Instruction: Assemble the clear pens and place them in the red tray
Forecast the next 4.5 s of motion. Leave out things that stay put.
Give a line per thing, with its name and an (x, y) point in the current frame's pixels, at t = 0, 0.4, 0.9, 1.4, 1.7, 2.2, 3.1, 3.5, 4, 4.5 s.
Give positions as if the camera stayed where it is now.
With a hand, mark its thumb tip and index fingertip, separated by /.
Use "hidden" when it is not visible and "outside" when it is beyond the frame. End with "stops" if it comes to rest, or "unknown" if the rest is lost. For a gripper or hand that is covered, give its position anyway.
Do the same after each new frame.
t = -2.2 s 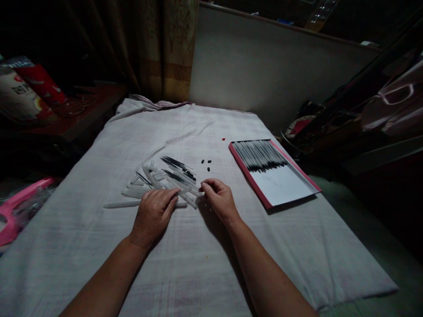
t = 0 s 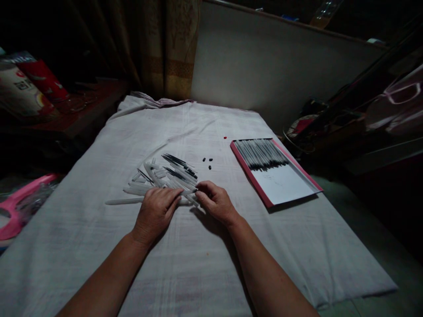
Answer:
clear pen barrel: (187, 192) (188, 193) (188, 195) (189, 195) (189, 194) (217, 169) (205, 182) (201, 190) stops
left hand: (180, 198)/(184, 192) (180, 198)/(184, 192) (182, 199)/(186, 193) (183, 200)/(187, 193) (182, 198)/(184, 190) (163, 177)/(161, 175) (184, 191)/(183, 188) (184, 196)/(185, 192) (182, 195)/(185, 190) (181, 194)/(183, 190)
right hand: (197, 193)/(194, 192) (197, 193)/(194, 192) (198, 191)/(198, 199) (198, 191)/(198, 199) (194, 197)/(191, 195) (227, 173)/(226, 174) (222, 176)/(219, 177) (214, 185)/(216, 191) stops

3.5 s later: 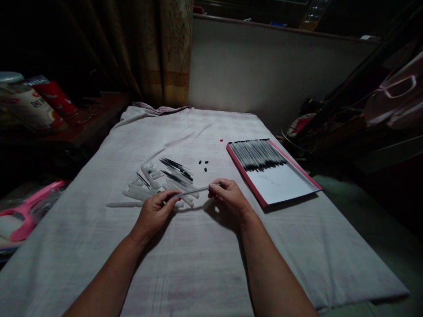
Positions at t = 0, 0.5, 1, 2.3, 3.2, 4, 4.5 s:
clear pen barrel: (194, 191) (192, 191) (192, 192) (193, 190) (180, 196) (178, 198) (181, 193)
left hand: (178, 197)/(180, 193) (176, 196)/(180, 192) (175, 196)/(178, 191) (175, 196)/(178, 191) (163, 190)/(165, 202) (167, 191)/(165, 205) (165, 184)/(169, 195)
right hand: (206, 186)/(209, 192) (204, 187)/(207, 192) (205, 185)/(208, 192) (206, 185)/(209, 190) (188, 201)/(186, 206) (185, 203)/(186, 215) (190, 198)/(186, 202)

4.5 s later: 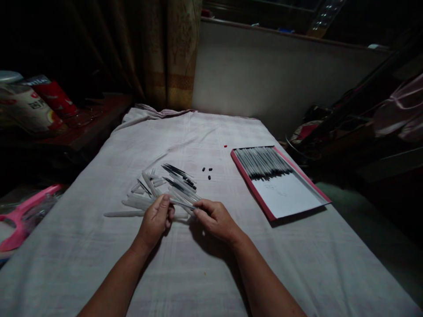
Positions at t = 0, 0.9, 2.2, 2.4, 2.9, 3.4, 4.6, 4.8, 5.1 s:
clear pen barrel: (184, 204) (277, 155) hidden hidden hidden hidden hidden hidden hidden
black ink refill: hidden hidden hidden hidden (179, 198) (126, 183) (139, 190) (138, 190) (136, 188)
left hand: (169, 194)/(172, 205) (170, 193)/(171, 199) (164, 190)/(174, 204) (166, 191)/(173, 203) (172, 204)/(174, 196) (130, 192)/(135, 187) (141, 194)/(144, 185) (140, 193)/(143, 187) (137, 193)/(139, 187)
right hand: (195, 210)/(190, 214) (278, 157)/(278, 157) (191, 177)/(191, 177) (194, 176)/(194, 175) (191, 194)/(190, 196) (184, 190)/(180, 191) (178, 179)/(176, 179) (177, 181)/(176, 181) (166, 188)/(167, 189)

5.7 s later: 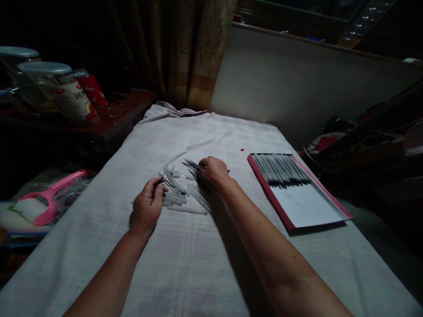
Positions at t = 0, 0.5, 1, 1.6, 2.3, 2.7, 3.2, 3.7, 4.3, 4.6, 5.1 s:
black ink refill: (160, 180) (160, 181) (162, 182) (169, 187) (191, 200) (186, 194) (203, 180) (200, 183) (189, 184) (186, 187) (180, 188)
left hand: (162, 185)/(162, 180) (163, 185)/(163, 180) (163, 186)/(164, 181) (170, 189)/(173, 186) (195, 205)/(195, 206) (189, 200)/(189, 197) (177, 190)/(175, 182) (177, 189)/(174, 183) (175, 189)/(171, 183) (165, 193)/(167, 187) (168, 193)/(171, 185)
right hand: (201, 166)/(198, 166) (191, 178)/(192, 176) (197, 194)/(201, 191) (203, 185)/(200, 181) (191, 186)/(187, 175) (189, 190)/(185, 188) (217, 169)/(216, 172) (216, 177)/(214, 178) (206, 183)/(202, 183) (204, 184)/(200, 185) (194, 192)/(185, 187)

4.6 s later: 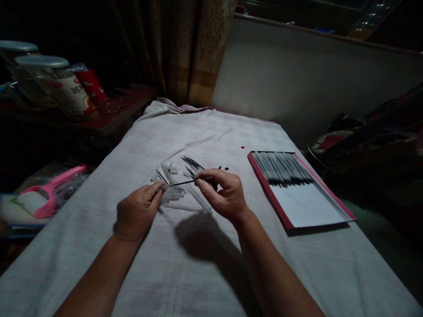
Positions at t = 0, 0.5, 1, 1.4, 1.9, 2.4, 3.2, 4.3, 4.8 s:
clear pen barrel: hidden hidden (170, 182) (174, 183) (184, 191) (198, 201) (201, 205) stops
left hand: (161, 190)/(164, 184) (164, 189)/(167, 181) (169, 189)/(173, 182) (172, 190)/(175, 183) (180, 198)/(183, 191) (191, 209)/(195, 199) (194, 212)/(197, 203) stops
right hand: (199, 181)/(194, 181) (191, 189)/(182, 183) (181, 187)/(180, 187) (193, 192)/(189, 189) (200, 190)/(196, 186) (211, 198)/(211, 197) (208, 204)/(207, 209) (210, 206)/(208, 206) (210, 206)/(208, 206)

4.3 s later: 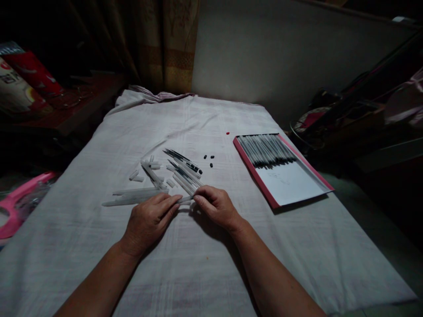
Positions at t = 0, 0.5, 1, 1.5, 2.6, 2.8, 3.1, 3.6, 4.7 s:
clear pen barrel: (186, 199) (186, 199) (186, 199) (187, 192) (214, 183) (215, 182) (211, 187) (203, 192) (238, 158)
left hand: (178, 207)/(181, 198) (178, 206)/(181, 198) (178, 206)/(180, 195) (172, 198)/(168, 199) (171, 183)/(170, 182) (177, 181)/(174, 179) (187, 190)/(181, 187) (191, 198)/(184, 193) (184, 188)/(179, 180)
right hand: (195, 198)/(193, 198) (195, 199)/(193, 199) (196, 195)/(196, 200) (207, 184)/(207, 192) (227, 185)/(223, 184) (228, 185)/(222, 183) (229, 187)/(223, 188) (222, 190)/(217, 192) (250, 166)/(245, 167)

